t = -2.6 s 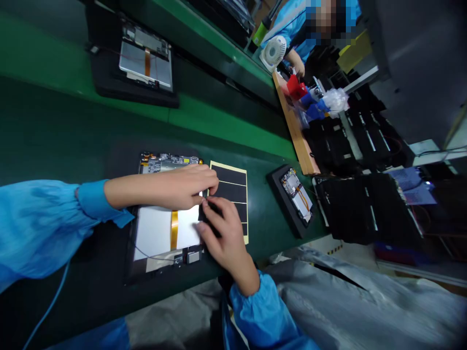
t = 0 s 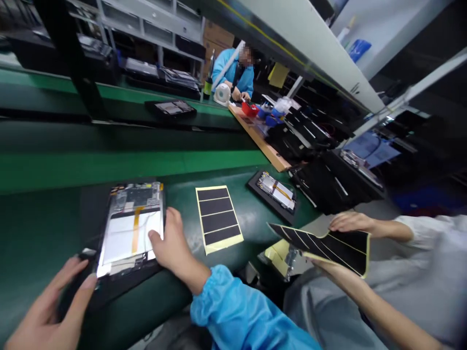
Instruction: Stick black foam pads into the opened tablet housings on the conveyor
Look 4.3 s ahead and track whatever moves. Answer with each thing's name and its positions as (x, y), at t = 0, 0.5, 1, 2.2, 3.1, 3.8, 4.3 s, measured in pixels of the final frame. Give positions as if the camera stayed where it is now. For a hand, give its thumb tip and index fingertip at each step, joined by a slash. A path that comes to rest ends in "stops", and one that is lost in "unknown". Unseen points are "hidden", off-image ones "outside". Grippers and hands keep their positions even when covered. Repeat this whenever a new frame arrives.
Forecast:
wide black foam pad: hidden hidden hidden hidden (235, 226) (259, 220) (263, 215)
right hand: (146, 231)/(158, 208) (223, 238)/(217, 232) (208, 234)/(203, 235) (208, 237)/(207, 242) (244, 219)/(241, 221) (280, 211)/(276, 211) (284, 206)/(281, 208)

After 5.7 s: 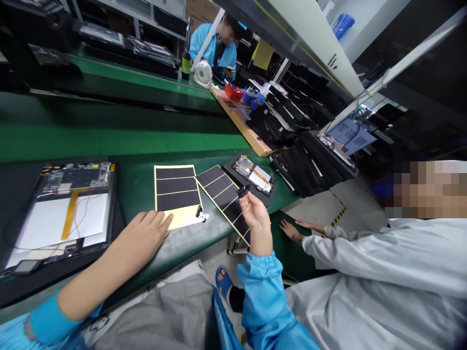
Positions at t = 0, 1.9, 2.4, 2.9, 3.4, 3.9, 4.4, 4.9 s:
wide black foam pad: (243, 191) hidden outside outside outside outside outside outside
small black foam strip: hidden hidden (106, 204) (111, 209) (122, 209) (131, 210) (110, 203) (117, 198)
right hand: (246, 187)/(250, 193) (58, 262)/(68, 265) (100, 229)/(112, 207) (89, 236)/(114, 211) (94, 235)/(71, 225) (125, 226)/(126, 210) (91, 233)/(115, 206) (97, 236)/(118, 200)

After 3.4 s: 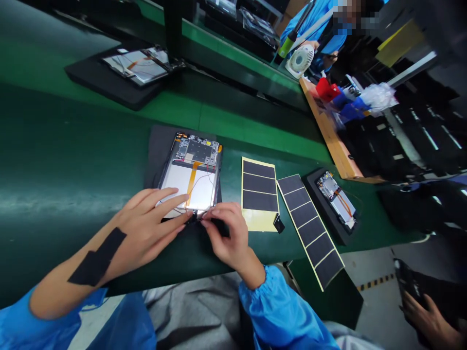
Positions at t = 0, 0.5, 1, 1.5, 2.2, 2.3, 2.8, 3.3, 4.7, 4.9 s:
wide black foam pad: (89, 269) (94, 270) (95, 263) (96, 263) (127, 290) (129, 285) (128, 286) (138, 280) (138, 286) (136, 284)
narrow black foam pad: (112, 243) (117, 246) (117, 238) (120, 239) (139, 262) (142, 256) (134, 263) (145, 257) (140, 261) (140, 261)
small black foam strip: (233, 204) (236, 206) (224, 193) (226, 188) (209, 191) (206, 192) (209, 203) (213, 214) (206, 213) (202, 212)
left hand: (178, 221)/(191, 215) (178, 223)/(191, 216) (178, 220)/(191, 216) (178, 220)/(191, 213) (191, 229)/(202, 218) (192, 225)/(203, 219) (187, 224)/(197, 215) (196, 221)/(204, 216) (194, 221)/(199, 217) (192, 221)/(198, 218)
right hand: (211, 220)/(211, 211) (227, 219)/(234, 205) (207, 216)/(227, 197) (203, 217)/(225, 190) (215, 220)/(209, 201) (212, 218)/(202, 197) (215, 221)/(211, 204) (224, 218)/(218, 218) (214, 212)/(212, 219) (209, 208)/(207, 217)

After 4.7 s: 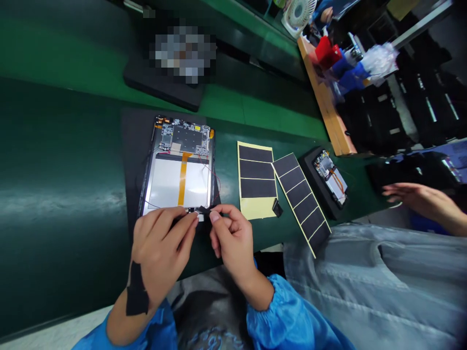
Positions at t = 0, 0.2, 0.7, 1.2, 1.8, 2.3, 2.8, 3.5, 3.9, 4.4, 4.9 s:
wide black foam pad: (137, 300) (136, 299) (114, 303) (130, 297) (114, 245) (178, 173) (181, 169) (175, 173) (175, 177) (175, 173) (174, 170)
narrow black foam pad: (136, 274) (136, 273) (124, 277) (137, 270) (147, 224) (202, 171) (204, 172) (199, 175) (199, 177) (198, 175) (197, 174)
left hand: (191, 220)/(196, 215) (189, 220)/(195, 216) (179, 234)/(197, 223) (190, 223)/(200, 213) (199, 216)/(212, 216) (217, 198)/(208, 203) (221, 200)/(211, 202) (213, 206)/(210, 205) stops
right hand: (212, 210)/(210, 216) (206, 207)/(205, 215) (205, 207)/(206, 216) (204, 208)/(209, 218) (210, 212)/(209, 220) (212, 214)/(208, 221) (213, 214)/(209, 220) (213, 212)/(212, 218) (212, 208)/(221, 211) (216, 224)/(212, 209) (218, 215)/(216, 212)

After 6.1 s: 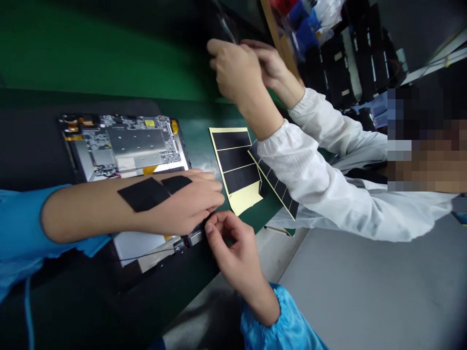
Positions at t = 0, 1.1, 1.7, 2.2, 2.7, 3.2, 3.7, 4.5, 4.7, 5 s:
wide black foam pad: (144, 194) (144, 201) (143, 199) (138, 195) (138, 193) (129, 203) (103, 168) (97, 119) (88, 253) (64, 232)
narrow black foam pad: (176, 183) (177, 188) (177, 188) (172, 184) (172, 182) (162, 186) (141, 152) (144, 110) (122, 213) (103, 200)
left hand: (211, 207)/(201, 216) (213, 211)/(203, 218) (208, 211)/(202, 217) (212, 208)/(204, 217) (212, 204)/(203, 215) (211, 208)/(201, 216) (209, 192)/(200, 197) (202, 170)/(198, 175) (192, 192)/(214, 187) (180, 200)/(201, 187)
right hand: (207, 224)/(208, 233) (206, 226)/(206, 232) (193, 260)/(195, 232) (192, 266)/(199, 231) (197, 256)/(197, 232) (199, 257)/(194, 235) (211, 244)/(200, 230) (200, 235)/(192, 207) (200, 234)/(193, 206) (204, 231)/(194, 208)

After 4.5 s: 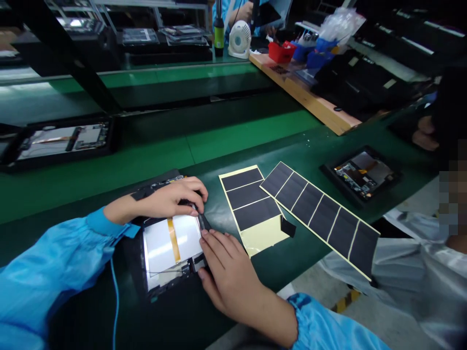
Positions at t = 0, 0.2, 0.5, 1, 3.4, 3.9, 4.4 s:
wide black foam pad: (142, 193) (125, 260) (125, 250) (138, 203) (162, 273) (124, 241) (130, 239)
narrow black foam pad: (163, 182) (144, 240) (143, 233) (155, 192) (176, 252) (142, 224) (146, 222)
left hand: (201, 211)/(202, 215) (190, 228)/(210, 224) (186, 235)/(205, 224) (200, 212)/(193, 214) (207, 249)/(212, 233) (178, 226)/(194, 226) (178, 220)/(190, 220)
right hand: (201, 269)/(197, 242) (201, 268)/(197, 241) (206, 266)/(196, 243) (206, 269)/(195, 246) (115, 258)/(124, 268) (187, 232)/(201, 229) (188, 222)/(200, 221)

